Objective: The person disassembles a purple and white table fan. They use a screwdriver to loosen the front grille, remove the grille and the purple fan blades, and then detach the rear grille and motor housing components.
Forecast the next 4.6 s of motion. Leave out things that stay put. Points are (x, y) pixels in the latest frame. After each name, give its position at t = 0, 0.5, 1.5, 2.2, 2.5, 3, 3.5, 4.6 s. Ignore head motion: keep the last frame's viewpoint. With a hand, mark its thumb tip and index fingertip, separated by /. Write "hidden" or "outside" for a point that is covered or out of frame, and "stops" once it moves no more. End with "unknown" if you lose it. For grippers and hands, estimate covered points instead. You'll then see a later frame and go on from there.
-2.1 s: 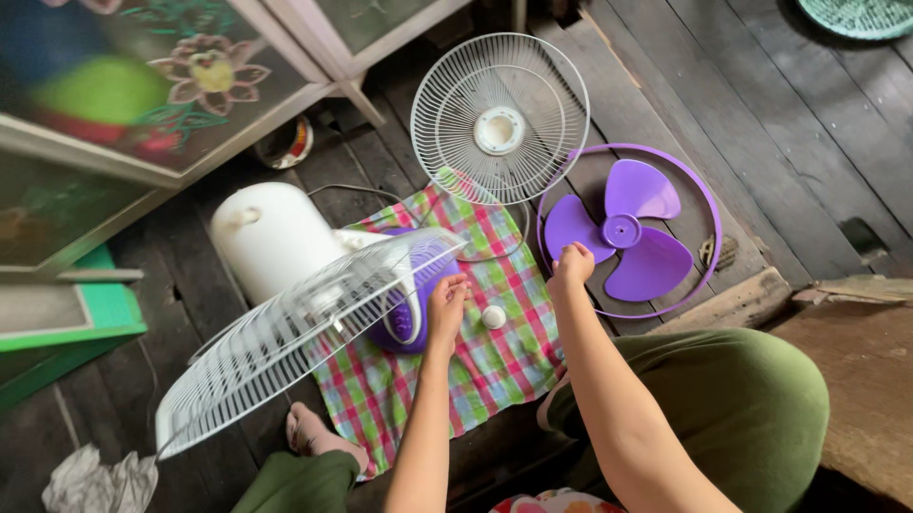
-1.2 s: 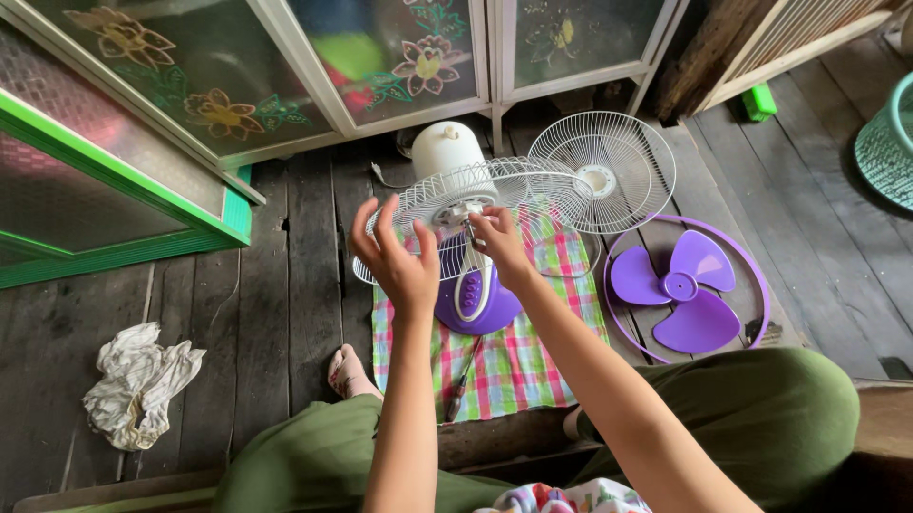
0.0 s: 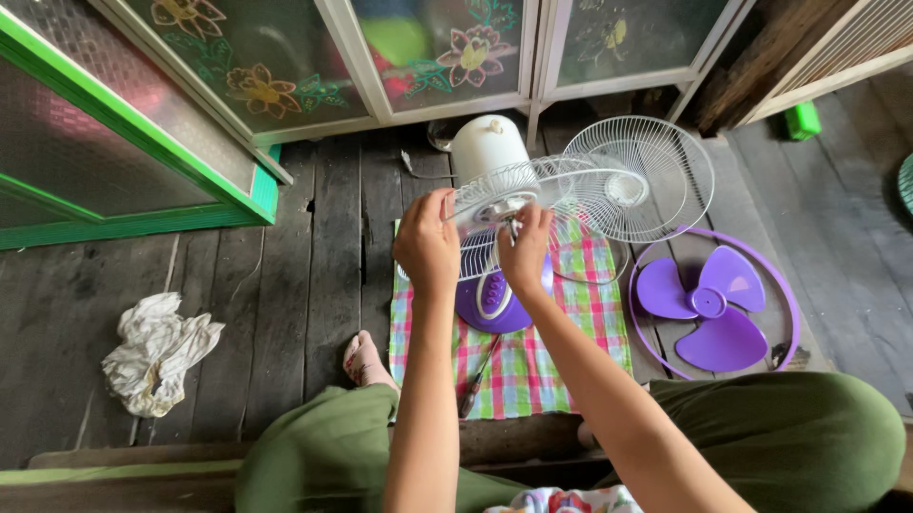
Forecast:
right hand: (505, 228)/(520, 211) (522, 221)/(533, 205) (556, 216)/(550, 211) (543, 219)/(535, 220) (547, 219)/(536, 214) (543, 215)/(519, 217) (555, 218)/(543, 216) (539, 217)/(518, 219)

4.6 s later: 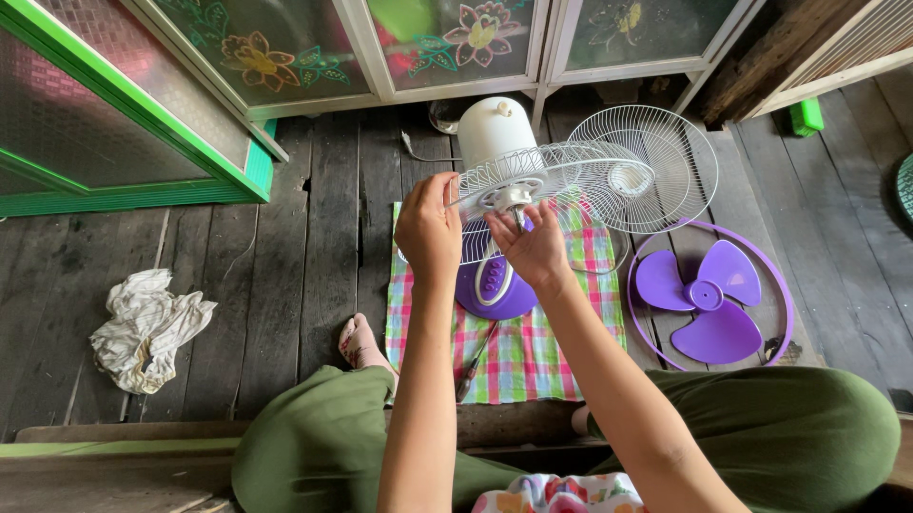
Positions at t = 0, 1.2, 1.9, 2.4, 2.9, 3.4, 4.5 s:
white plastic locking ring nut: (512, 200) (515, 200) (514, 207) (516, 217) (529, 231) (518, 230) (582, 277)
left hand: (453, 181)/(451, 176) (453, 182)/(451, 177) (453, 185)/(451, 180) (453, 185)/(451, 179) (456, 183)/(453, 179) (450, 191)/(452, 176) (474, 240)/(470, 229)
right hand: (544, 203)/(522, 205) (555, 206)/(540, 207) (543, 203)/(518, 206) (536, 211)/(523, 214) (557, 234)/(547, 233) (545, 222)/(524, 215) (593, 278)/(586, 279)

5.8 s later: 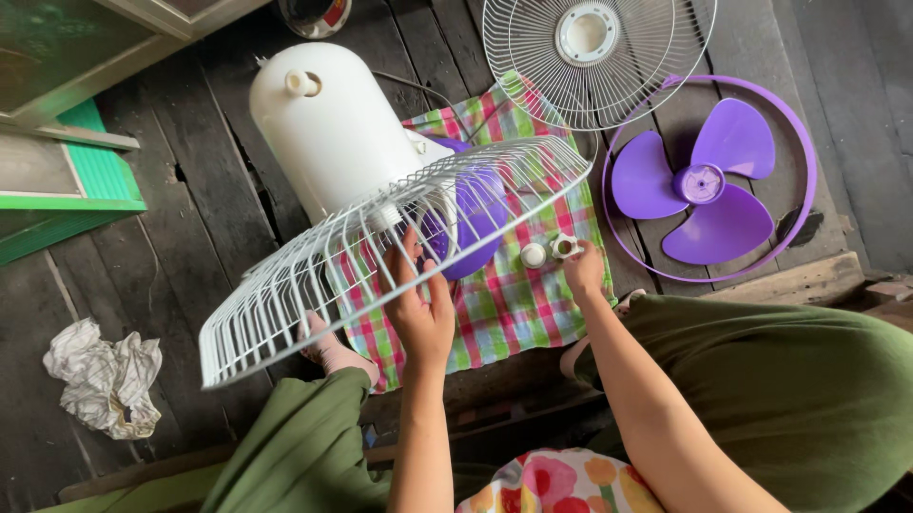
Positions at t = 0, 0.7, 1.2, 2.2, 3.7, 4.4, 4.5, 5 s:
white rear wire grille with open hub: (392, 242) (392, 242) (343, 220) (384, 222) (613, 204) (576, 172) stops
white and purple fan body: (382, 171) (382, 171) (382, 171) (382, 171) (382, 171) (382, 171) (382, 171) (387, 190)
left hand: (430, 261)/(414, 227) (261, 316)/(216, 322) (233, 281)/(211, 247) (246, 288)/(238, 273) (495, 249)/(493, 218) (460, 221)/(442, 212) (443, 211)/(408, 205) (435, 170)/(410, 164)
right hand: (570, 258)/(580, 239) (433, 183)/(427, 178) (384, 183)/(395, 179) (378, 183)/(393, 179) (589, 255)/(605, 252) (624, 262)/(627, 258) stops

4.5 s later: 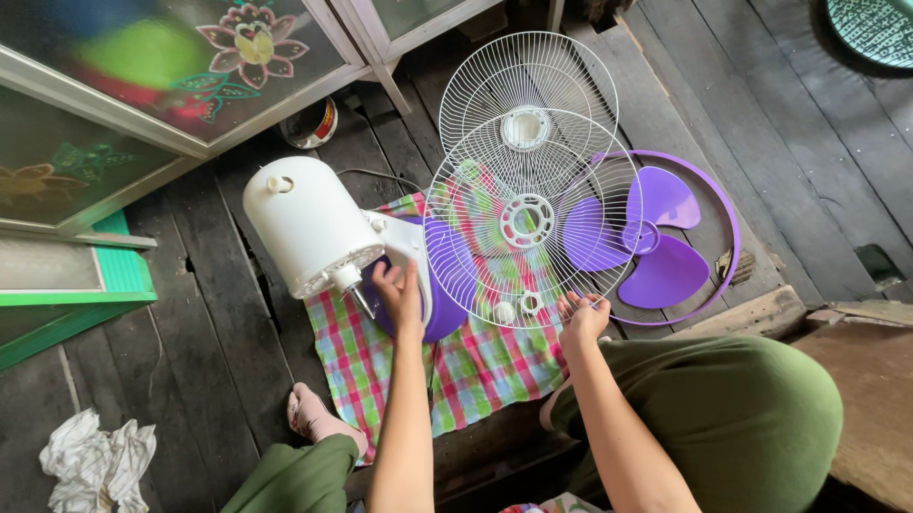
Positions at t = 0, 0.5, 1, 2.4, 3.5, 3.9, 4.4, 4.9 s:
white rear wire grille with open hub: (531, 219) (533, 221) (500, 210) (391, 178) (378, 175) stops
white front wire grille with solid center cap: (528, 120) (528, 120) (528, 120) (528, 120) (528, 120) (528, 120) (532, 110) (544, 111)
white and purple fan body: (359, 248) (358, 250) (330, 270) (337, 292) (324, 289) stops
left hand: (412, 264)/(383, 262) (403, 229)/(381, 226) (372, 244)/(349, 236) (380, 272)/(380, 276) (374, 268)/(368, 273) (396, 301)/(376, 300) (435, 323)/(431, 318) (442, 303)/(439, 300)
right hand: (586, 298)/(589, 294) (585, 302)/(587, 300) (563, 278)/(569, 274) (434, 225)/(448, 222) (467, 250)/(465, 243) (515, 227)/(513, 222) (549, 182)/(542, 188) (545, 212)/(551, 207)

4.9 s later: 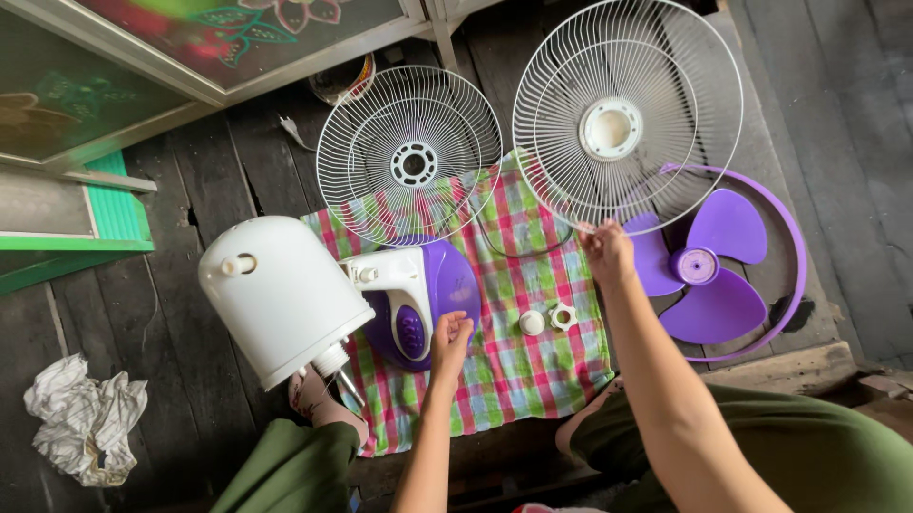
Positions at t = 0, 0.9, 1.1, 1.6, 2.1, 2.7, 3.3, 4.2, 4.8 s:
white front wire grille with solid center cap: (622, 121) (560, 241) (543, 291) (514, 308) (508, 296) (506, 289) (505, 288) (502, 304) (493, 363)
black-handled screwdriver: hidden hidden hidden hidden hidden hidden hidden (491, 470) (520, 421)
left hand: (470, 321)/(466, 315) (436, 366)/(425, 347) (426, 370)/(393, 356) (430, 377)/(421, 348) (438, 370)/(425, 336) (441, 367)/(427, 339) (442, 365)/(430, 341) (424, 363)/(420, 339) (398, 371)/(403, 363)
right hand: (595, 231)/(603, 227) (680, 292)/(673, 261) (686, 298)/(664, 257) (648, 271)/(633, 253) (495, 471)/(484, 450) (441, 411)/(431, 386) (446, 402)/(430, 377) (485, 458)/(472, 455) (536, 411)/(532, 384)

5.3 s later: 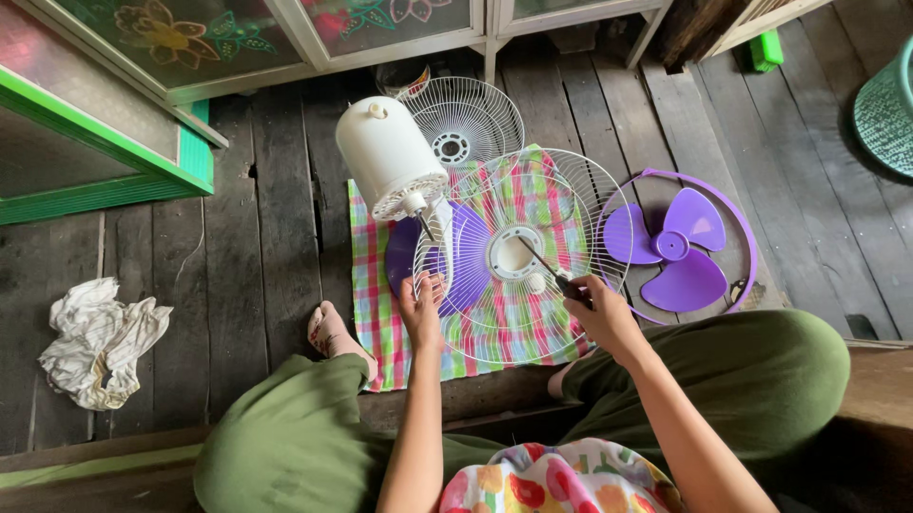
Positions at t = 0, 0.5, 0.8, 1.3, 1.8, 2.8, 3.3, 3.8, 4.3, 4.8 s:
black-handled screwdriver: (558, 278) (561, 276) (561, 276) (561, 279) (569, 293) (565, 284) (568, 295) (561, 295) (557, 282) (546, 304)
left hand: (425, 279)/(429, 276) (427, 277)/(431, 273) (429, 277)/(433, 274) (436, 275)/(440, 274) (446, 273)/(444, 269) (443, 270)/(440, 264) (442, 269)/(440, 262) (438, 267)/(435, 259) (439, 270)/(438, 263) (428, 273)/(429, 269)
right hand: (566, 302)/(574, 286) (570, 299)/(572, 287) (574, 293)/(571, 287) (569, 294)/(576, 284) (587, 293)/(574, 296) (572, 303)/(572, 286) (580, 299)/(566, 299) (567, 301)/(557, 284) (557, 304)/(561, 277) (558, 309)/(539, 308)

